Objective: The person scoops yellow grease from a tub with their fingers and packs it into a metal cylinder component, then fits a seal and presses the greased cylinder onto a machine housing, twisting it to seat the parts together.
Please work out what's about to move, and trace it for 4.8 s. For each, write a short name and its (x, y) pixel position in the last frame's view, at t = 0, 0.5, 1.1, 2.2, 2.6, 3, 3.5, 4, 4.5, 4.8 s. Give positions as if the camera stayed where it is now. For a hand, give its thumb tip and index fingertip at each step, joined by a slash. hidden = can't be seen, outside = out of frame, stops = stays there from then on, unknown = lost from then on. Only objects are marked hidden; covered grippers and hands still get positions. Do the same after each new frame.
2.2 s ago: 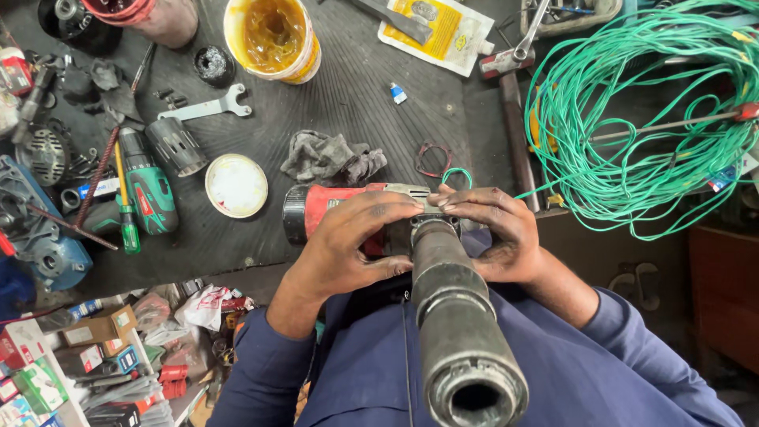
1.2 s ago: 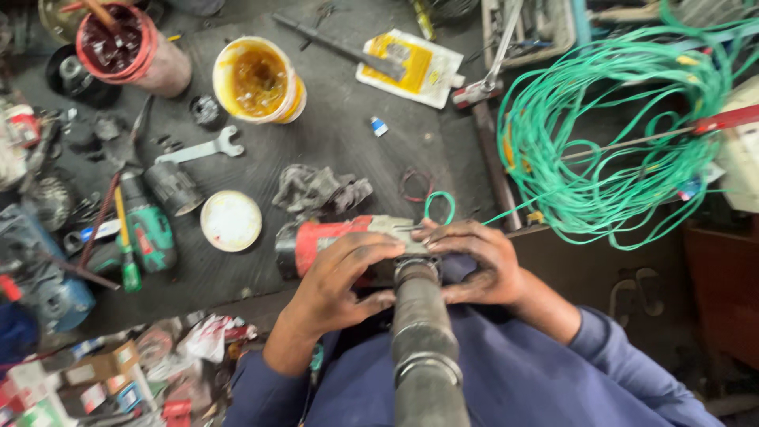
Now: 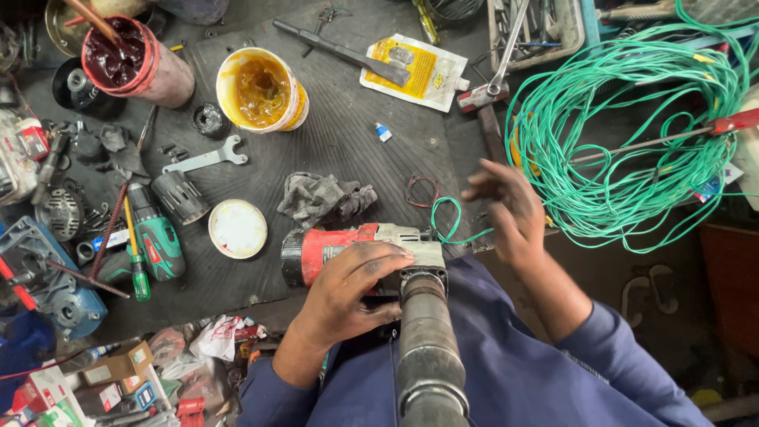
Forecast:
red demolition hammer with steel barrel: (412, 287) (411, 284) (411, 284) (413, 280) (413, 276) (415, 269) (409, 262) (410, 241) (402, 230) (403, 223)
thin brown ring gasket: (422, 192) (422, 191) (426, 180) (431, 65) stops
grey rag: (323, 198) (323, 198) (323, 198) (323, 198) (323, 198) (323, 198) (333, 186) (385, 235) (384, 255) (321, 272)
left hand: (408, 314)/(406, 259) (405, 313)/(404, 255) (404, 310)/(403, 255) (407, 309)/(404, 251) (403, 304)/(404, 249) (392, 292)/(388, 246) (292, 200)/(298, 184) (394, 262)/(380, 229) (396, 295)/(393, 284) (335, 322)/(340, 284)
right hand: (463, 225)/(464, 175) (436, 189)/(438, 176) (437, 181)/(430, 162) (437, 301)/(439, 250) (435, 298)/(436, 243) (439, 295)/(440, 239) (427, 267)/(432, 230) (423, 265)/(427, 210) (420, 262)/(421, 209) (418, 255)/(416, 204)

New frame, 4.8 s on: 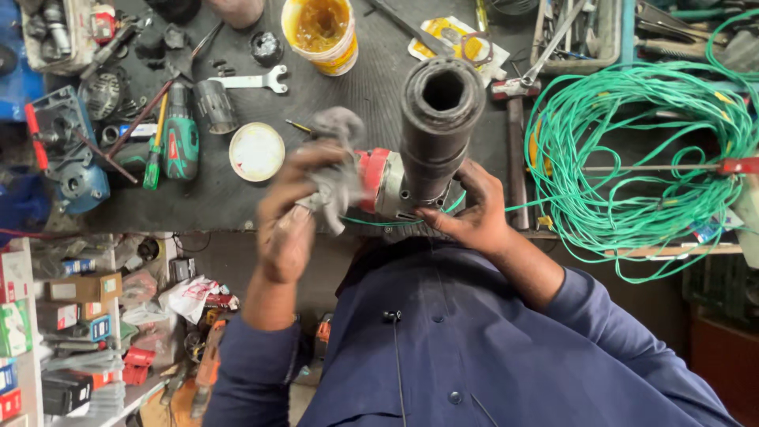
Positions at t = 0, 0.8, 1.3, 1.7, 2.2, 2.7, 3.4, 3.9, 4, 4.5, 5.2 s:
red demolition hammer with steel barrel: (415, 176) (389, 191) (405, 201) (407, 209) (420, 237) (400, 220) (399, 226) (403, 222) (403, 220) (393, 199) (376, 196)
grey rag: (333, 172) (365, 214) (410, 173) (419, 115) (466, 168) (346, 140) (445, 205) (454, 183) (450, 171) (376, 144) (334, 139)
left hand: (332, 218)/(346, 190) (383, 218)/(391, 183) (413, 254)/(419, 196) (408, 274)/(426, 174) (423, 251)/(465, 207) (343, 130)/(350, 116) (464, 198)/(471, 171) (461, 182)/(473, 159) (449, 173)/(461, 139) (375, 208)/(395, 173) (356, 153)/(360, 111)
right hand: (421, 210)/(432, 161) (418, 230)/(428, 173) (425, 230)/(437, 175) (428, 233)/(432, 185) (426, 246)/(434, 195) (416, 237)/(420, 189) (422, 211)/(447, 159) (424, 225)/(440, 176) (421, 230)/(435, 176) (417, 228)/(415, 164) (409, 228)/(413, 169)

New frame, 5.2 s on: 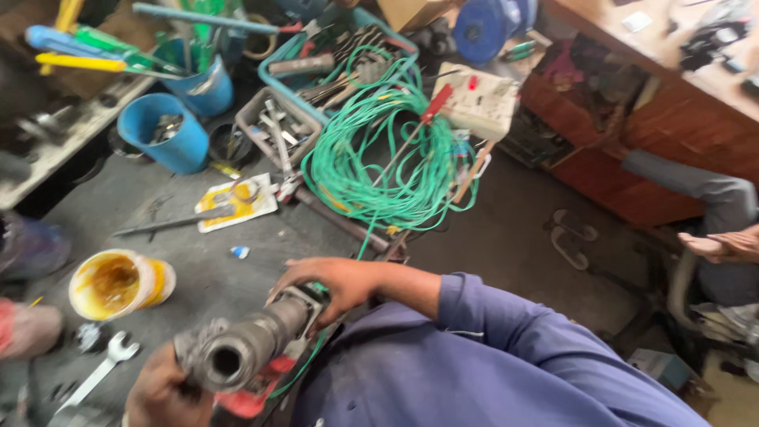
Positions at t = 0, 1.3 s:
red demolition hammer with steel barrel: (270, 342) (302, 333)
grey rag: (197, 344) (190, 256)
left hand: (226, 333)/(197, 307) (313, 347)/(273, 308)

